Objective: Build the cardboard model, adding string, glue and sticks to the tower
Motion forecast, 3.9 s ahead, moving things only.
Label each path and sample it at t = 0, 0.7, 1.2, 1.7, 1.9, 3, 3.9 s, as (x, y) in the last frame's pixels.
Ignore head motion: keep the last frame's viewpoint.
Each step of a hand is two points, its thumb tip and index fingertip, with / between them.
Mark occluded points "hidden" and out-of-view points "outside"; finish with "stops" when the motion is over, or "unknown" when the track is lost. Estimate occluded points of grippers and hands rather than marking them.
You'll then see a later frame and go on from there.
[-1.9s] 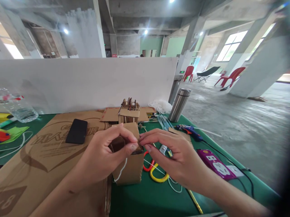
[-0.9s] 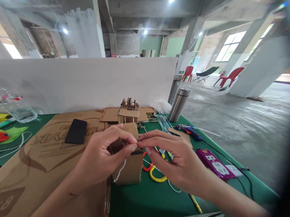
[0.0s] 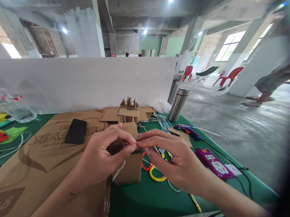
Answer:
left hand: (132, 144)/(133, 147) (131, 144)/(134, 141) (133, 143)/(133, 146) (133, 143)/(133, 146) (133, 143)/(133, 147) (99, 148)/(109, 123) (113, 177)/(111, 167)
right hand: (146, 149)/(135, 153) (146, 148)/(136, 147) (140, 145)/(136, 150) (141, 144)/(136, 149) (141, 144)/(135, 150) (155, 150)/(150, 146) (157, 163)/(154, 165)

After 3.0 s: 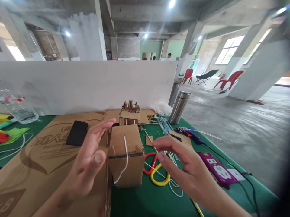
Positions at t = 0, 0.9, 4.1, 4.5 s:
cardboard box with white string: (126, 156) (126, 156) (146, 162) (135, 158)
left hand: (103, 151)/(112, 125) (115, 179)/(113, 170) (120, 193)/(123, 195) (120, 183)/(124, 186)
right hand: (157, 153)/(152, 149) (159, 166)/(155, 169) unknown

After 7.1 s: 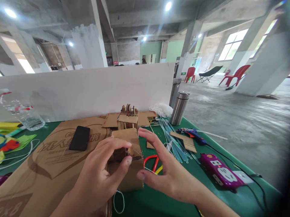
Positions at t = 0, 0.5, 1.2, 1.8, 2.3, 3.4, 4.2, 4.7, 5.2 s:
cardboard box with white string: (128, 160) (128, 161) (127, 162) (127, 162) (125, 166) stops
small cardboard piece: (128, 152) (124, 152) (126, 154) (127, 153) (127, 153) (127, 154) (128, 154) (119, 152) (116, 151)
blue hot glue gun: (192, 133) (192, 133) (192, 133) (192, 133) (192, 133) (191, 133) (213, 117) (183, 124) hidden
left hand: (125, 156)/(130, 148) (119, 156)/(124, 148) (121, 160)/(126, 152) (122, 159)/(127, 151) (123, 159)/(127, 151) (124, 160)/(128, 151) (124, 161)/(128, 150) (116, 157)/(116, 148) (116, 156)/(114, 147)
right hand: (138, 171)/(138, 134) (132, 176)/(138, 132) (130, 178)/(139, 134) (130, 179)/(139, 134) (176, 140)/(178, 133) (190, 131)/(197, 142) (209, 125)/(215, 124) (182, 143)/(188, 128) unknown

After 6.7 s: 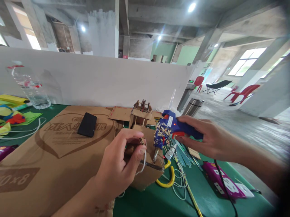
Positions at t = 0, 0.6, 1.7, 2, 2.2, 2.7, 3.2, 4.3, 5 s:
small cardboard piece: (142, 142) (143, 142) (141, 141) (147, 148) (148, 150) (149, 150) stops
blue hot glue gun: (171, 127) (172, 125) (201, 129) (207, 142) (208, 144) (206, 145) (219, 148) stops
left hand: (141, 147)/(143, 138) (140, 147)/(143, 137) (137, 147)/(141, 136) (145, 151)/(150, 144) (145, 155)/(152, 148) (148, 154)/(151, 146) (148, 153)/(152, 143) (149, 154)/(155, 144) (150, 154)/(155, 144)
right hand: (176, 138)/(171, 123) (177, 136)/(172, 122) (200, 135)/(202, 134) (204, 146)/(208, 147) (204, 147)/(210, 150) (204, 144)/(209, 148) (153, 177)/(160, 139) (150, 176)/(154, 138) (150, 177)/(154, 139)

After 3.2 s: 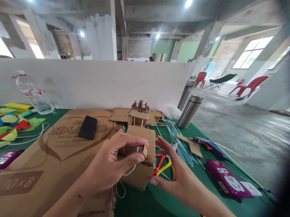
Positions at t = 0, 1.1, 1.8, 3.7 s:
right hand: (151, 177)/(158, 139) (147, 176)/(151, 138) (147, 177)/(151, 139) unknown

